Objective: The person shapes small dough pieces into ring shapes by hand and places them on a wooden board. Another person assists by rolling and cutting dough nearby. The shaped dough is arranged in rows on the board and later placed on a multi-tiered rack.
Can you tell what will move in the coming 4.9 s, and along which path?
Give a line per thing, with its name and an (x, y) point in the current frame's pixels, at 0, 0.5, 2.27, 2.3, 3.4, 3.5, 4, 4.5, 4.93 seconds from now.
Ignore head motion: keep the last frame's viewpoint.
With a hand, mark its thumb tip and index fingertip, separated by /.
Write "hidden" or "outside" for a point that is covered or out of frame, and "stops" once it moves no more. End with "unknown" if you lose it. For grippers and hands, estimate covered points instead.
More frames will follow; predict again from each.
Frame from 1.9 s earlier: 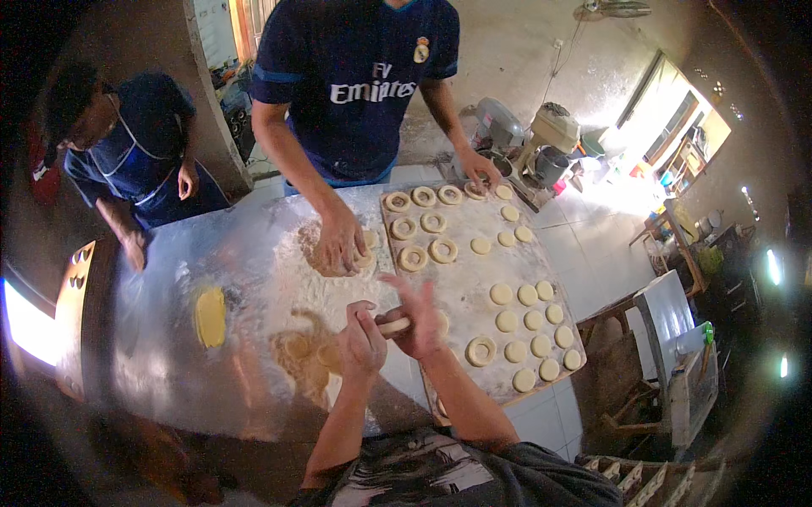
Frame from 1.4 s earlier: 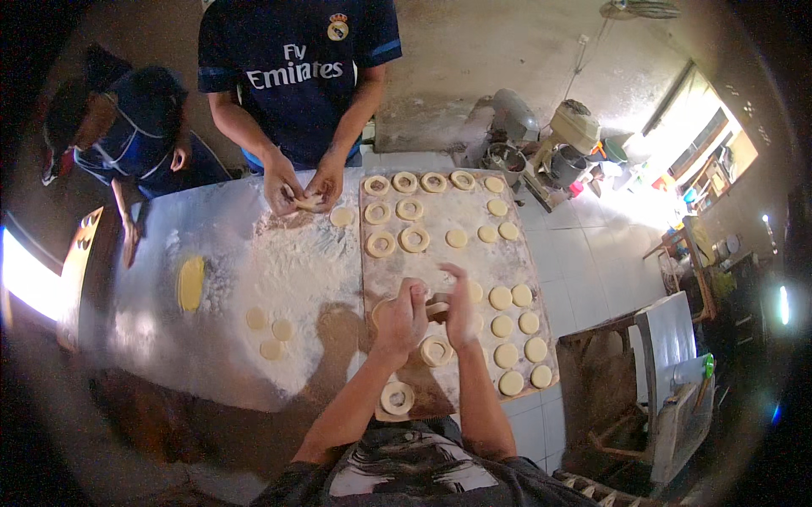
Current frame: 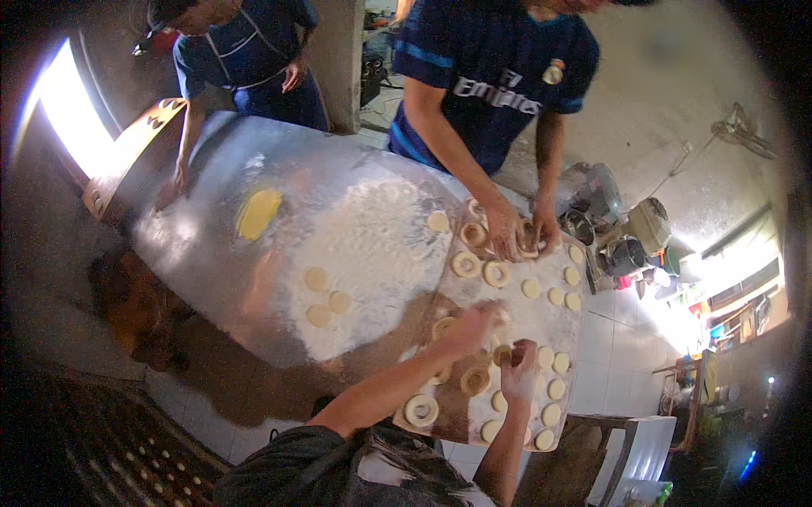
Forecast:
pale round dough piece: (505, 355) (372, 287) (507, 369) (515, 372) (517, 354) stops
pale round dough piece: hidden hidden hidden hidden hidden hidden (511, 434) (382, 318) (359, 297)
left hand: (500, 323)/(503, 310) (330, 276)/(322, 260) (496, 353)/(497, 344) (503, 355)/(503, 346) (508, 351)/(512, 315) (511, 353)/(513, 322) (487, 441)/(489, 428) (363, 351)/(364, 335) (352, 311)/(347, 297)
right hand: (502, 352)/(516, 345) (375, 293)/(383, 279) (522, 356)/(510, 342) (536, 360)/(521, 345) (522, 345)/(545, 327) (524, 355)/(545, 335) (515, 437)/(522, 433) (385, 317)/(392, 300) (368, 300)/(377, 291)

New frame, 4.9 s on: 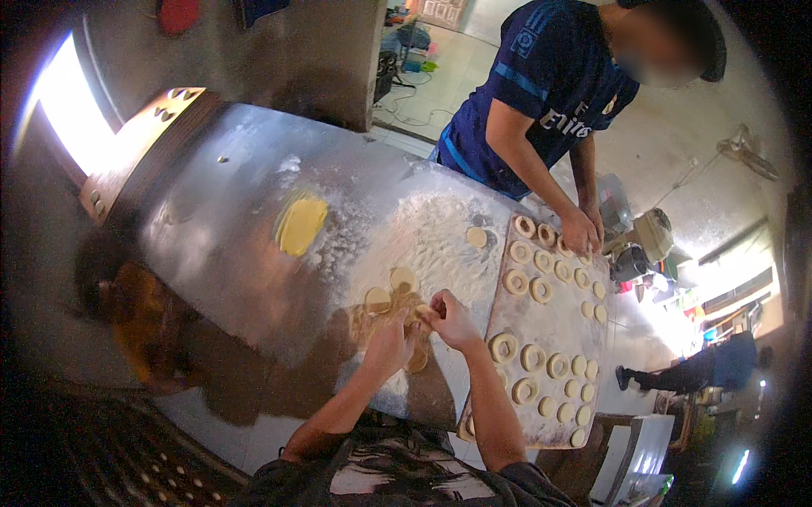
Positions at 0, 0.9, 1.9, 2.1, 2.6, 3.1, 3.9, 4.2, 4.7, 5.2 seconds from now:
pale round dough piece: (420, 313) (464, 349) (545, 433) (538, 432) (514, 428) hidden hidden hidden (517, 422) (517, 422)
pale round dough piece: hidden (581, 439) (581, 439) (581, 439) (581, 439) (574, 432) (441, 294) (438, 304) (445, 321) (488, 358)
left hand: (415, 328)/(409, 313) (451, 338)/(448, 325) (540, 404)/(534, 401) (539, 397)/(530, 389) (503, 419)/(509, 389) (538, 420)/(543, 407) (411, 295)/(412, 285) (430, 309)/(426, 299) (440, 332)/(435, 319) (485, 348)/(481, 319)
right hand: (428, 315)/(436, 305) (479, 339)/(483, 314) (548, 405)/(557, 379) (544, 401)/(546, 386) (517, 419)/(537, 404) (565, 431)/(569, 431) (438, 294)/(449, 286) (440, 312)/(448, 301) (448, 320)/(469, 296) (491, 349)/(494, 326)

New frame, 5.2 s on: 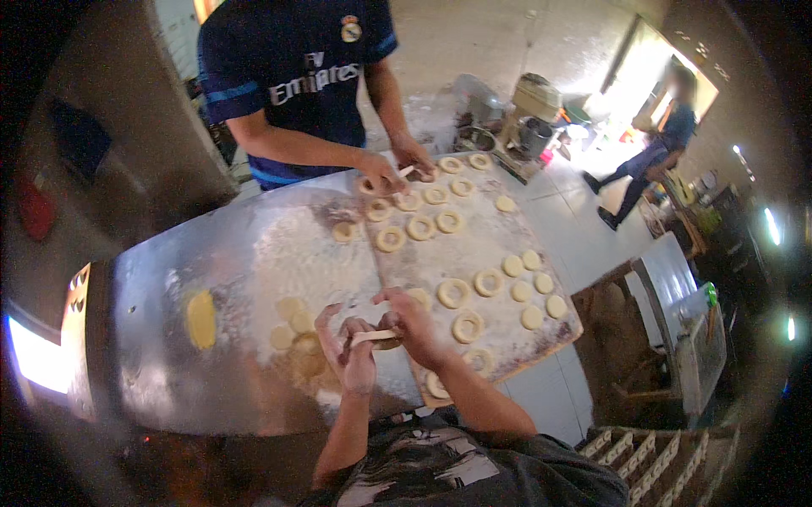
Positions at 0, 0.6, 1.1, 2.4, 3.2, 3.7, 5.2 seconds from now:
pale round dough piece: (373, 336) (528, 346) (550, 345) (514, 346) stops
pale round dough piece: hidden (563, 305) (563, 305) (458, 283) (326, 282) (320, 315) (541, 331)
pale dough disc: (532, 317) (532, 317) (532, 317) (408, 303) hidden hidden hidden
left hand: (357, 331)/(341, 307) (493, 330)/(494, 326) (524, 332)/(523, 326) (411, 303)/(400, 293) (327, 293)/(322, 288) (295, 313)/(300, 300) (536, 326)/(533, 294)
right hand: (378, 324)/(372, 299) (554, 313)/(511, 302) (545, 324)/(533, 305) (456, 295)/(454, 274) (330, 286)/(337, 265) (339, 285)/(329, 281) (538, 331)/(559, 300)

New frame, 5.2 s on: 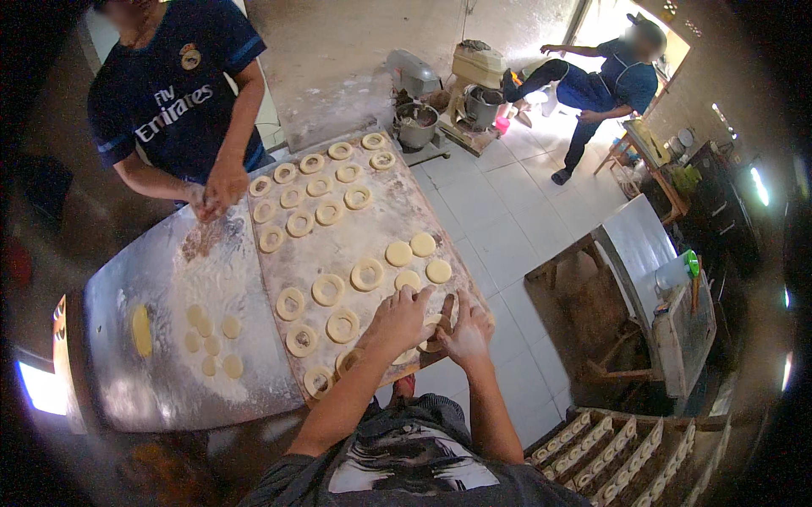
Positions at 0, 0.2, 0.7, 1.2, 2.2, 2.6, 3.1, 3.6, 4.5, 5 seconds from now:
pale round dough piece: (232, 327) (232, 327) (232, 327) (224, 334) (249, 324) (407, 309) (484, 313) (465, 311) (472, 311) (472, 311)
pale round dough piece: (439, 270) (439, 270) (439, 270) (439, 270) (439, 270) (439, 270) (439, 270) (439, 270) (238, 300) (206, 311)
pale dough disc: (407, 281) (407, 281) (407, 281) (407, 281) (407, 281) (407, 281) (407, 281) (407, 281) (219, 333) hidden
left hand: (432, 323)/(426, 286) (431, 321)/(428, 285) (294, 342)/(283, 320) (219, 340)/(216, 333) (222, 307)/(238, 294) (391, 281)/(393, 271) (483, 276)/(471, 264) (444, 289)/(425, 270) (241, 332)/(231, 321) (221, 317)/(216, 309)
right hand: (440, 327)/(465, 291) (442, 327)/(466, 290) (294, 333)/(291, 320) (227, 326)/(226, 313) (246, 294)/(247, 281) (430, 279)/(416, 269) (491, 277)/(501, 267) (470, 295)/(485, 275) (252, 298)/(251, 281) (235, 300)/(233, 281)

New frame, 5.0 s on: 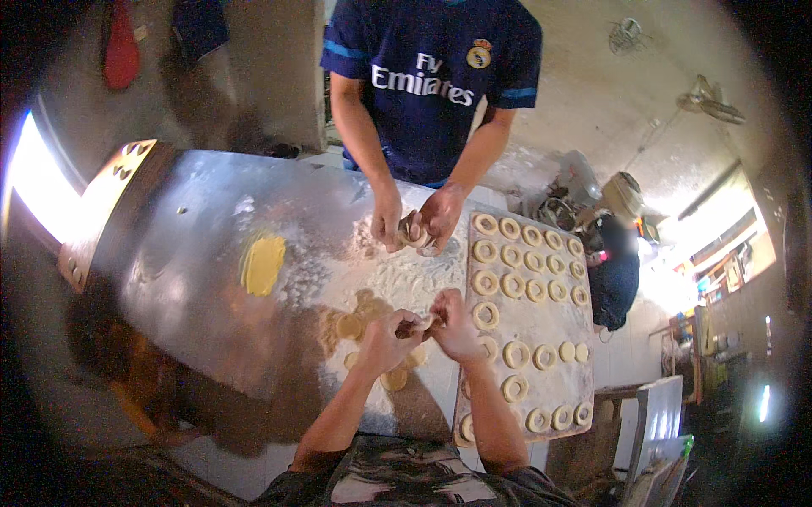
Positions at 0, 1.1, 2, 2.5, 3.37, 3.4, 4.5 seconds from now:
pale round dough piece: (422, 323) (560, 382) (544, 382) stops
pale round dough piece: (582, 351) (582, 351) (582, 351) (586, 344) (396, 290) (395, 289) (485, 364)
pale dough disc: (567, 351) (567, 351) (567, 351) (574, 346) (369, 289) (371, 287) (377, 294)
left hand: (421, 331)/(417, 320) (531, 357)/(530, 352) (525, 378)/(532, 347) (568, 351)/(570, 343) (374, 297)/(379, 288) (378, 300)/(382, 292) (458, 360)/(458, 342)
right hand: (428, 317)/(438, 300) (566, 362)/(553, 341) (535, 376)/(556, 353) (577, 345)/(585, 339) (411, 297)/(414, 286) (408, 298)/(412, 287) (508, 337)/(487, 314)

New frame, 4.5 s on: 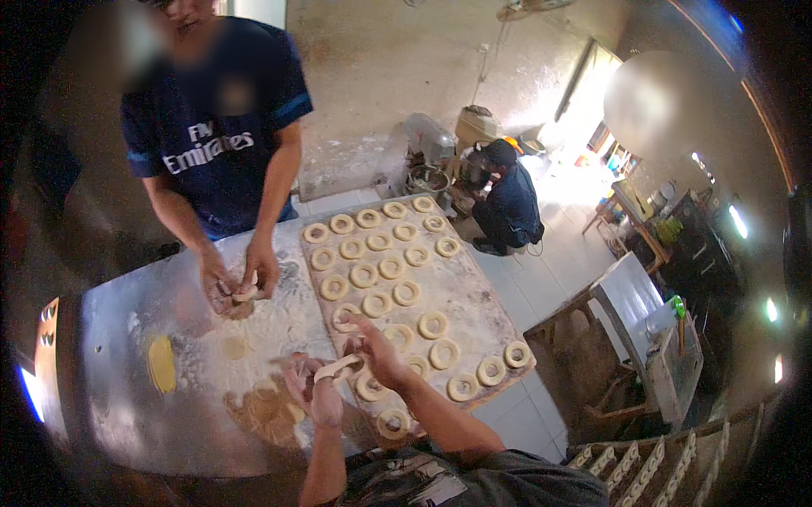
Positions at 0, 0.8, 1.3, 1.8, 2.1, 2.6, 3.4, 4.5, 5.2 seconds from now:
pale round dough piece: (336, 368) (503, 334) (479, 338) stops
pale round dough piece: hidden (300, 411) (300, 411) (300, 411) (288, 418) (257, 411) (437, 357) (537, 302) (542, 296)
left hand: (320, 373)/(310, 358) (477, 323)/(473, 321) (463, 328)/(447, 306) (403, 377)/(385, 359) (305, 423)/(290, 418) (285, 410)/(275, 402) (395, 352)/(395, 345) (524, 300)/(513, 275) (350, 390)/(334, 389)
right hand: (352, 332)/(336, 318) (523, 306)/(496, 296) (475, 330)/(490, 302) (403, 359)/(401, 352) (298, 402)/(298, 389) (290, 398)/(282, 370) (430, 335)/(409, 319) (521, 307)/(541, 281) (340, 375)/(317, 363)

